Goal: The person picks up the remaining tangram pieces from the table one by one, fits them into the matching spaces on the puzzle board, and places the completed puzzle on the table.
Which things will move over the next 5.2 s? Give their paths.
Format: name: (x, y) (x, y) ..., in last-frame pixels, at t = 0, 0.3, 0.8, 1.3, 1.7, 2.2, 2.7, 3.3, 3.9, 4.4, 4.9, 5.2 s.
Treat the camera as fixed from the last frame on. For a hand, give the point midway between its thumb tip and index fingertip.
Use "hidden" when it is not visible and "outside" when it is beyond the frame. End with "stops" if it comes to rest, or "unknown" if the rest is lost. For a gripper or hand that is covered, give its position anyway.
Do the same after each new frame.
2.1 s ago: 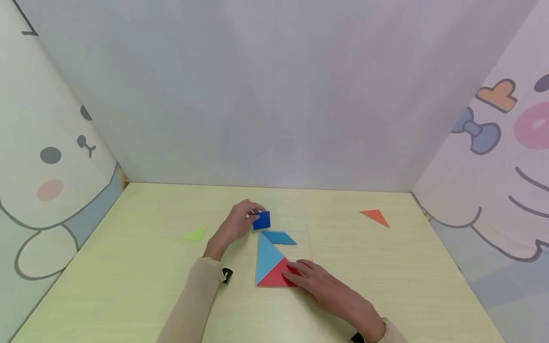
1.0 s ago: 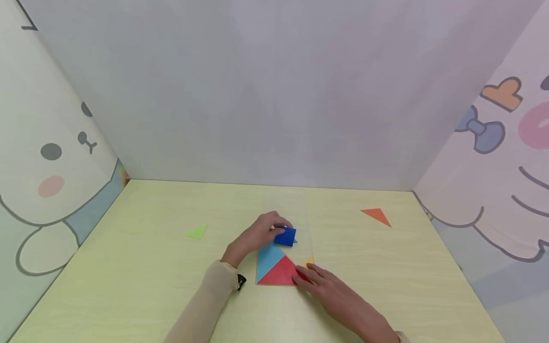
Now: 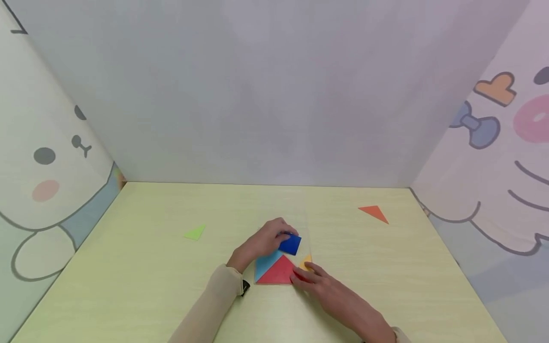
dark blue square tangram piece: (290, 244) (292, 248) (295, 252) stops
left hand: (293, 240) (296, 243) (299, 250) (303, 257) (305, 257) (307, 257) (307, 259) (298, 246) (286, 239) (276, 237) (267, 237) (258, 237)

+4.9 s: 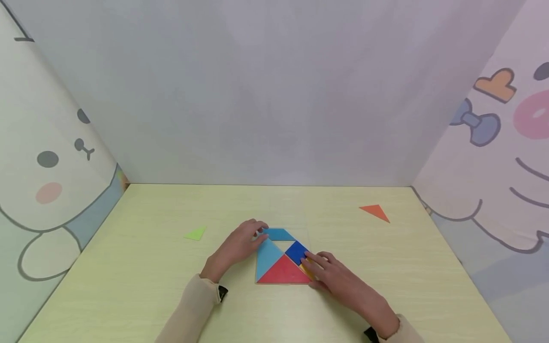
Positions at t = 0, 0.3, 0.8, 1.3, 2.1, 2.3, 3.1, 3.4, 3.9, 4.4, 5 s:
left hand: (267, 237) (258, 237) (245, 233) (235, 231) (213, 230) (209, 229) (198, 232) (196, 234) (194, 235) (196, 236) (198, 229)

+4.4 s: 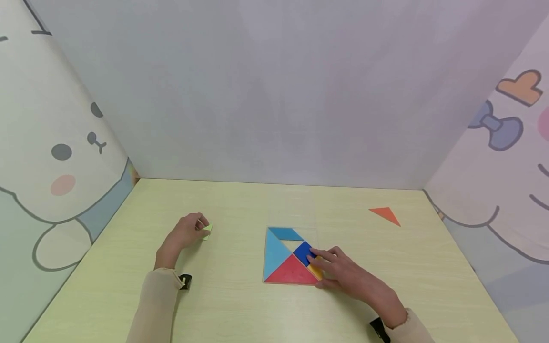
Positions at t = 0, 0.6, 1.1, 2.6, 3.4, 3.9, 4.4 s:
small lime green triangle tangram piece: (206, 230) (208, 229) (215, 228) (256, 233) (275, 235) (286, 239) (292, 242)
left hand: (205, 233) (206, 226) (214, 223) (256, 229) (278, 233) (290, 236) (298, 238)

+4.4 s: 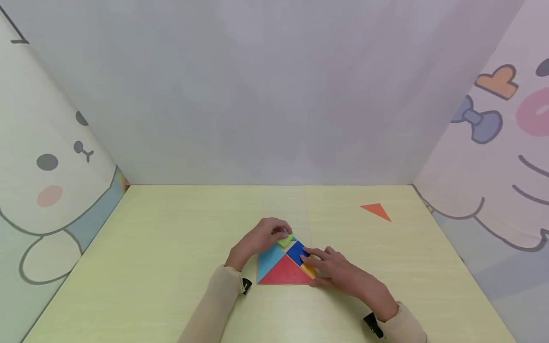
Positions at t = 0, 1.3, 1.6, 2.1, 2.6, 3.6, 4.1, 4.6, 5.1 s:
left hand: (290, 238) (291, 245) (290, 246) (291, 246) (290, 246) (291, 263) stops
right hand: (307, 276) (307, 277) (308, 277) (308, 277) (308, 277) (307, 277) (308, 276) (317, 266) (330, 253)

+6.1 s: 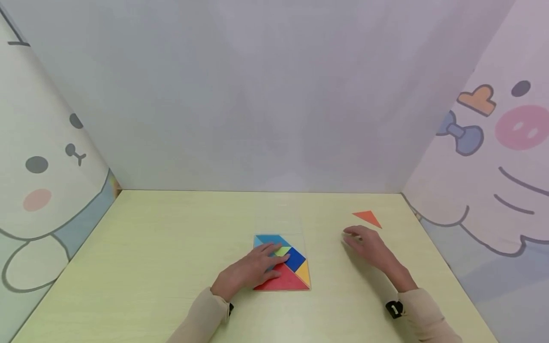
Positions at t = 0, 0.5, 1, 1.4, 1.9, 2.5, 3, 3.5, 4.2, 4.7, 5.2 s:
orange triangle tangram piece: (368, 217) (368, 217) (368, 217) (368, 217) (367, 217) (367, 217) (369, 217) (366, 219) (361, 222) (352, 224) (338, 227)
right hand: (347, 238) (356, 230) (364, 225) (371, 223) (374, 220) (373, 219) (375, 220) (375, 220) (368, 221) (359, 224) (346, 227)

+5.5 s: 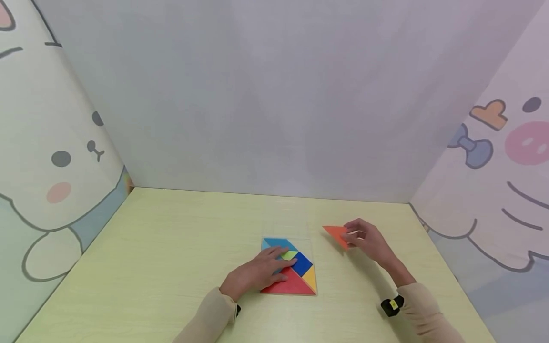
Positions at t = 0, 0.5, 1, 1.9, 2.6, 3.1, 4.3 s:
orange triangle tangram piece: (340, 234) (329, 237) (322, 240) (311, 245) (306, 246) stops
right hand: (347, 236) (336, 239) (327, 242) (317, 246) (311, 248) (310, 248) (308, 253)

